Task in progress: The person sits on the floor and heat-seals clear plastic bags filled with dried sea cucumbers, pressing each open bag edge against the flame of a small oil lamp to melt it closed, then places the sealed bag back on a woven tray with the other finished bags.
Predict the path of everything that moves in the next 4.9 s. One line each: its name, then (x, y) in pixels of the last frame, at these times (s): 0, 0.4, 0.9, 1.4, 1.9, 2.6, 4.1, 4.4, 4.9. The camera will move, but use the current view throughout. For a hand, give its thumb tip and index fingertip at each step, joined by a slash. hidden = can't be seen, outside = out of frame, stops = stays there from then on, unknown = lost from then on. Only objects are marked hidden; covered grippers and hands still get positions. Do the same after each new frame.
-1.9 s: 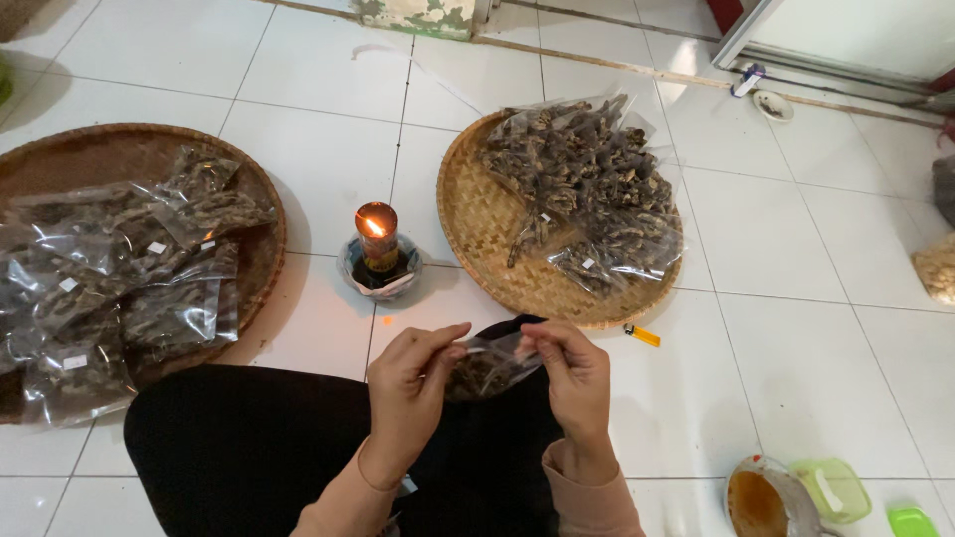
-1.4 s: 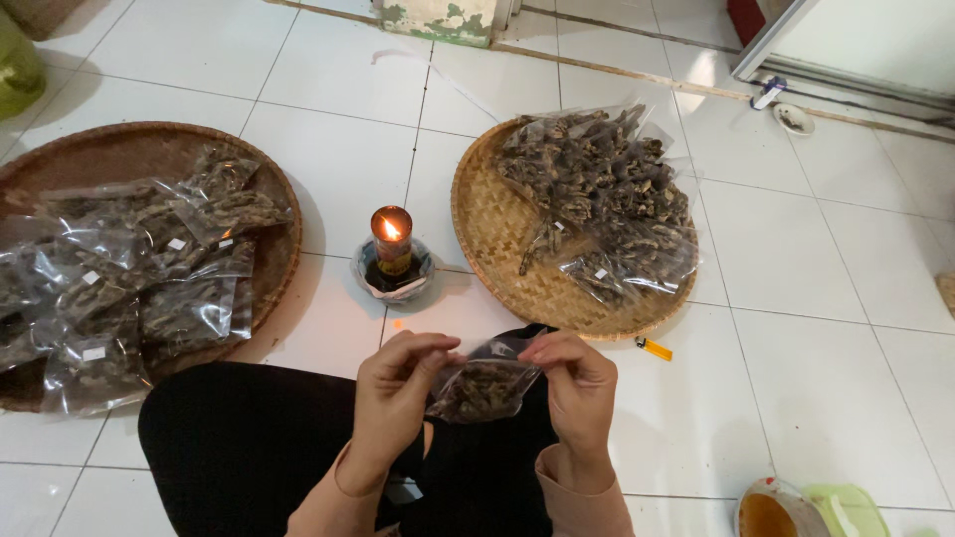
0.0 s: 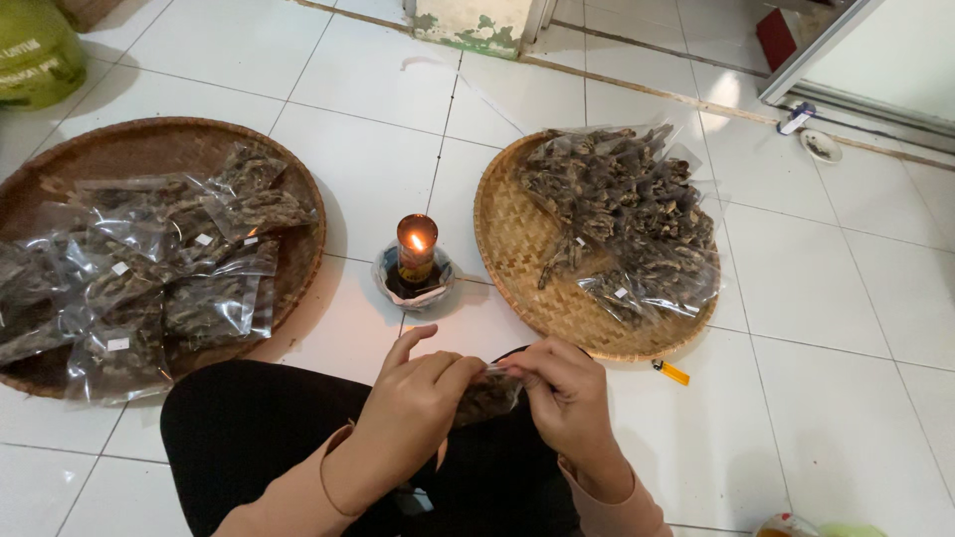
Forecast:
clear plastic bag of dried sea cucumbers: (485, 397) (478, 388) (477, 398) (491, 353) (411, 370) (437, 352) (430, 334) stops
left hand: (462, 388)/(474, 369) (452, 392)/(471, 357) (437, 433)/(440, 392) (456, 397)/(447, 341) (398, 353)/(393, 350) (419, 311)/(415, 311) (405, 299)/(402, 304) stops
right hand: (518, 365)/(505, 357) (498, 365)/(486, 361) (531, 375)/(515, 376) (522, 352)/(509, 347) (543, 298)/(538, 297) (446, 303)/(441, 299) (439, 285)/(438, 284) stops

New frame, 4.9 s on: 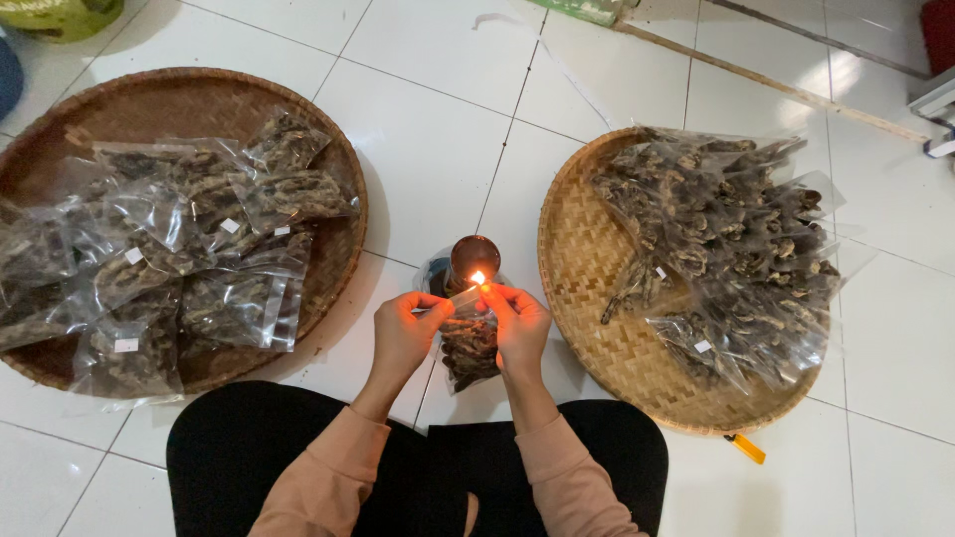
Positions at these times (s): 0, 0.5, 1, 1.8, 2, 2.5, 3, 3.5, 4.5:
clear plastic bag of dried sea cucumbers: (470, 348) (473, 345) (464, 344) (474, 336) (474, 334) (472, 332) (478, 327) (482, 325) (468, 333)
right hand: (490, 291)/(487, 291) (496, 290)/(494, 291) (484, 296)/(499, 298) (499, 290)/(521, 305) (500, 289)/(522, 302) (500, 286)/(523, 300) (508, 280)/(533, 294) (517, 280)/(539, 294) (496, 282)/(518, 294)

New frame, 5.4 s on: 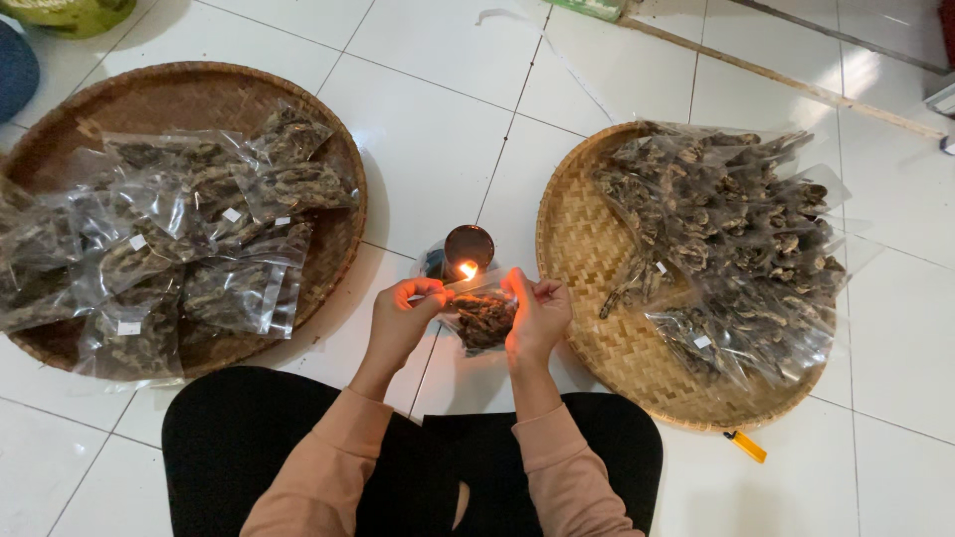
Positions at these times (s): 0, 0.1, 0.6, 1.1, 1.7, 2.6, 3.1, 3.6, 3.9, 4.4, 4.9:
clear plastic bag of dried sea cucumbers: (482, 316) (484, 317) (484, 317) (488, 315) (478, 321) (488, 316) (482, 315) (488, 314) (496, 311) (506, 311) (511, 310)
left hand: (446, 291)/(445, 287) (446, 292)/(447, 292) (443, 289)/(441, 286) (446, 286)/(444, 279) (429, 286)/(429, 280) (449, 279)/(448, 277) (432, 282)/(433, 277) (442, 277)/(443, 274) (452, 273)/(453, 268) (461, 269)/(463, 267) (466, 270)/(469, 269)
right hand: (519, 265)/(539, 283) (521, 267)/(541, 285) (522, 266)/(541, 283) (527, 266)/(547, 284) (516, 267)/(535, 285) (532, 262)/(553, 280) (522, 263)/(541, 280) (529, 260)/(548, 279) (540, 258)/(558, 280) (551, 257)/(570, 279) (557, 257)/(574, 280)

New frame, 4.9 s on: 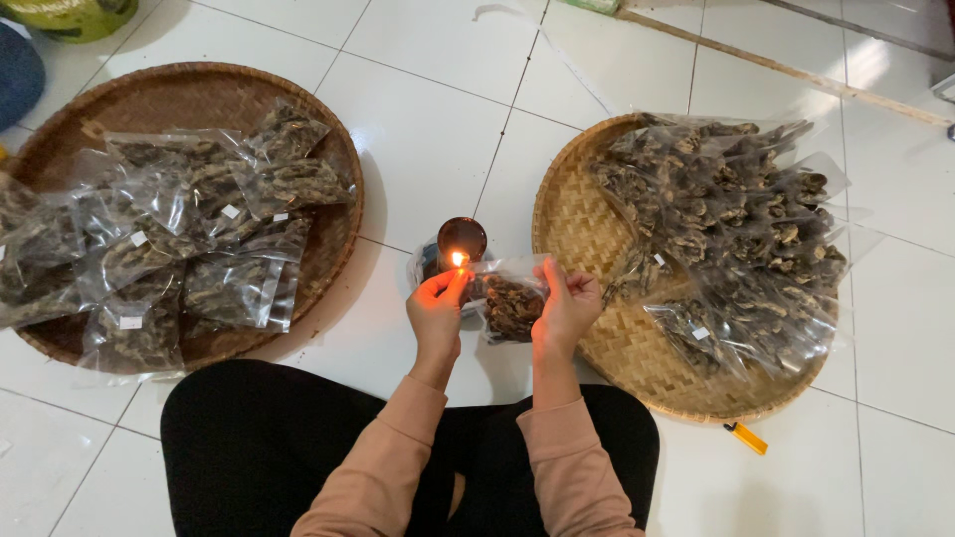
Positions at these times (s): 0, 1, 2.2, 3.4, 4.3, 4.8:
clear plastic bag of dried sea cucumbers: (509, 304) (489, 305) (574, 355) (534, 382) (454, 418) (234, 310)
left hand: (464, 264)/(468, 264) (440, 270)/(440, 266) (507, 348)/(510, 334) (501, 361)/(527, 337) (443, 398)/(433, 389) (193, 290)/(180, 294)
right hand: (555, 251)/(572, 273) (530, 251)/(548, 271) (643, 330)/(659, 358) (583, 361)/(610, 388) (479, 386)/(518, 410) (739, 297)/(745, 307)

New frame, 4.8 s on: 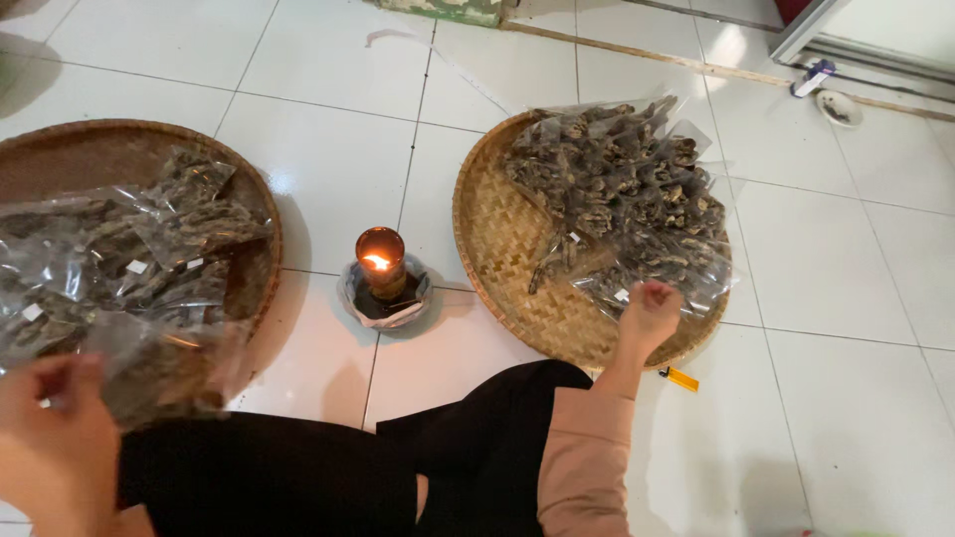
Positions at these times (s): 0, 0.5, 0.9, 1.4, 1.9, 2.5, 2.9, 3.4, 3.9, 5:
clear plastic bag of dried sea cucumbers: (161, 373) (83, 322) (52, 342) stops
clear plastic bag of dried sea cucumbers: (621, 297) (618, 287) (596, 267) (488, 345) (439, 417) (439, 432) (428, 451) (430, 458) (426, 453) (430, 470)
left hand: (107, 359)/(92, 366) (134, 325)/(88, 316) (407, 343)/(370, 309) (500, 353)/(496, 299) (419, 345)/(433, 338) (417, 373)/(424, 358) (393, 369)/(376, 344) (407, 407)/(413, 376) (399, 419)/(399, 402) (427, 419)/(435, 400)
right hand: (653, 260)/(661, 268) (655, 282)/(653, 294) (613, 248)/(612, 254) (558, 319)/(535, 303) (494, 400)/(520, 372) (496, 356)/(481, 339) (513, 354)/(514, 339) (498, 387)/(501, 370) (515, 390)/(502, 388) (463, 411)/(453, 393)

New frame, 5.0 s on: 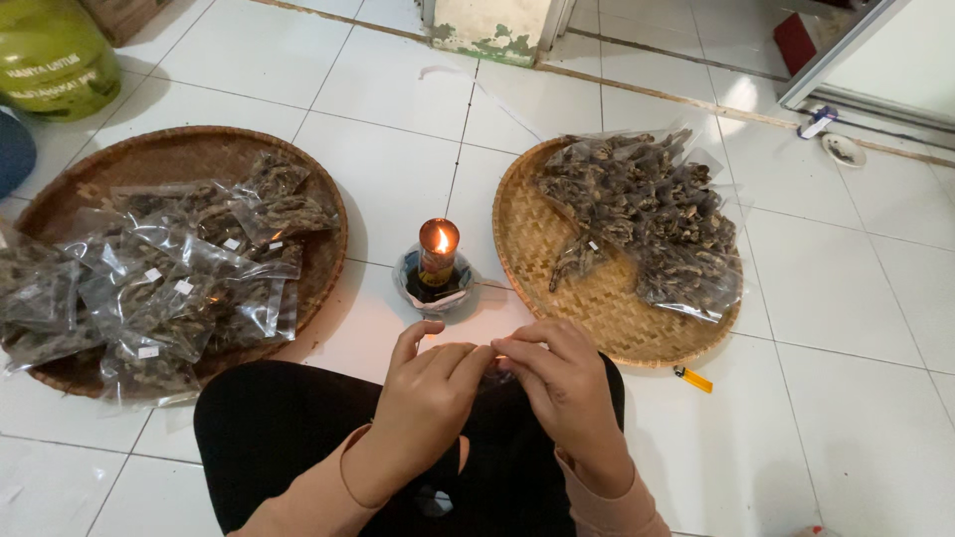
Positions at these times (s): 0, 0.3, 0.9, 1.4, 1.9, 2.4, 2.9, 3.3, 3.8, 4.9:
clear plastic bag of dried sea cucumbers: (500, 373) (505, 392) (499, 407) (494, 397) (475, 382) (459, 354) (454, 350) stops
left hand: (479, 368)/(488, 351) (481, 381)/(489, 364) (457, 368)/(461, 360) (486, 378)/(482, 377) (461, 335)/(457, 336) (439, 308)/(438, 315) (435, 304)/(433, 310) stops
right hand: (510, 363)/(504, 344) (529, 363)/(526, 359) (534, 351)/(533, 354) (523, 359)/(530, 361) (497, 328)/(490, 326) (466, 293)/(461, 293) stops

